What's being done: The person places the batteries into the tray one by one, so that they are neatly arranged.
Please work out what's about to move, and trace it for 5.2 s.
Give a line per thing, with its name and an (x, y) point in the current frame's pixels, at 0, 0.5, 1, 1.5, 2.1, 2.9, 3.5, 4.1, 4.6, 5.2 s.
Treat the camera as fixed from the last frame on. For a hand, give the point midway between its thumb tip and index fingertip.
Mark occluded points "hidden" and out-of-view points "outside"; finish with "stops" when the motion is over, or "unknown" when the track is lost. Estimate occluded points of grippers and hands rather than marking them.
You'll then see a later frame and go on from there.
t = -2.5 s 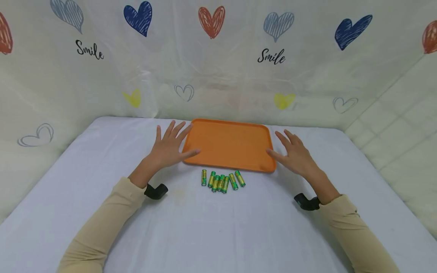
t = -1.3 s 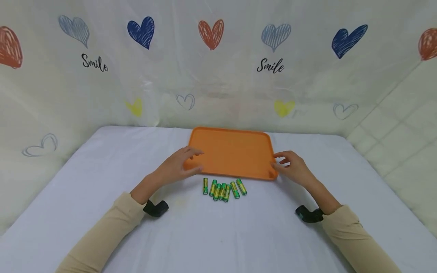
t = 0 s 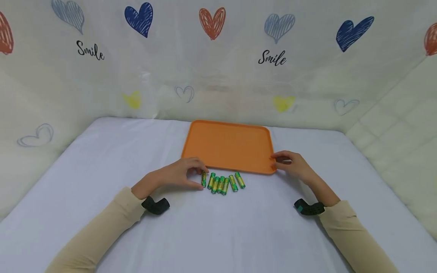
green and yellow battery: (204, 179) (204, 179) (203, 177) (207, 175) (215, 169) (232, 160) (238, 152) (248, 145) (256, 143) (263, 139)
left hand: (211, 182) (211, 182) (211, 181) (213, 178) (222, 172) (238, 162) (245, 155) (255, 148) (262, 144) (270, 140)

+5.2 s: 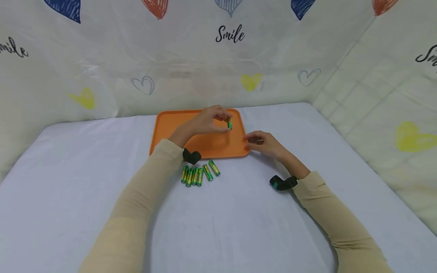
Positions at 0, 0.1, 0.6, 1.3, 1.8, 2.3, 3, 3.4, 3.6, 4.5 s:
green and yellow battery: (229, 124) (231, 123) (237, 124) (240, 128) stops
left hand: (237, 124) (238, 124) (243, 125) (247, 131) (248, 133) (248, 133) (248, 131) (245, 130) (243, 128) (233, 127)

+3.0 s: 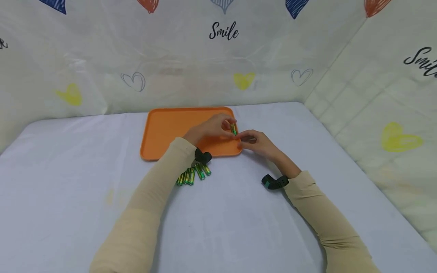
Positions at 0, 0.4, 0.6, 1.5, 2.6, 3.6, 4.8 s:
left hand: (241, 130) (239, 128) (237, 127) (226, 125) (217, 138) (200, 150) (183, 171)

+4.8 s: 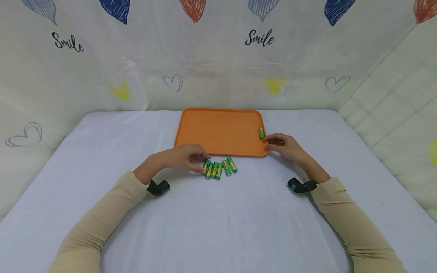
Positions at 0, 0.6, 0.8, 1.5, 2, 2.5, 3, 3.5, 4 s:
green and yellow battery: (206, 167) (205, 167) (205, 166) (205, 162) (208, 157) (213, 154) (217, 146) (222, 138) (230, 132)
left hand: (212, 166) (211, 168) (211, 167) (211, 164) (214, 158) (218, 154) (222, 147) (228, 139) (236, 133)

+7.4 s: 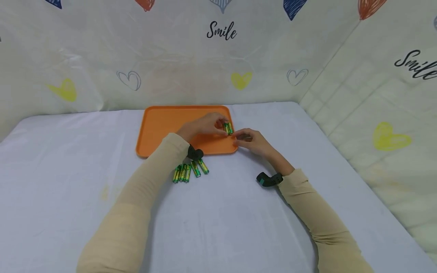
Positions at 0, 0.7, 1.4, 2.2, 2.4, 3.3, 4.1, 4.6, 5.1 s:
left hand: (234, 129) (229, 128) (224, 133) (217, 138) (214, 140) (200, 159) (188, 171) (185, 178) (183, 178)

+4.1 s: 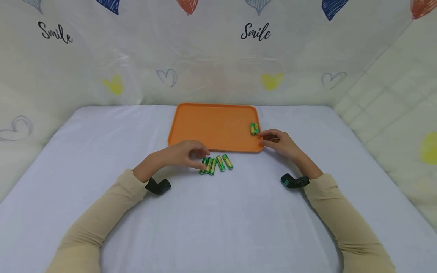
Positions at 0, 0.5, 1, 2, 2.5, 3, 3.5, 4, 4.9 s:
green and yellow battery: (203, 166) (204, 166) (201, 167) (202, 163) (204, 158) (208, 152) (213, 142) (218, 130) (236, 121)
left hand: (213, 163) (210, 169) (208, 169) (208, 165) (210, 160) (214, 153) (219, 143) (224, 131) (243, 123)

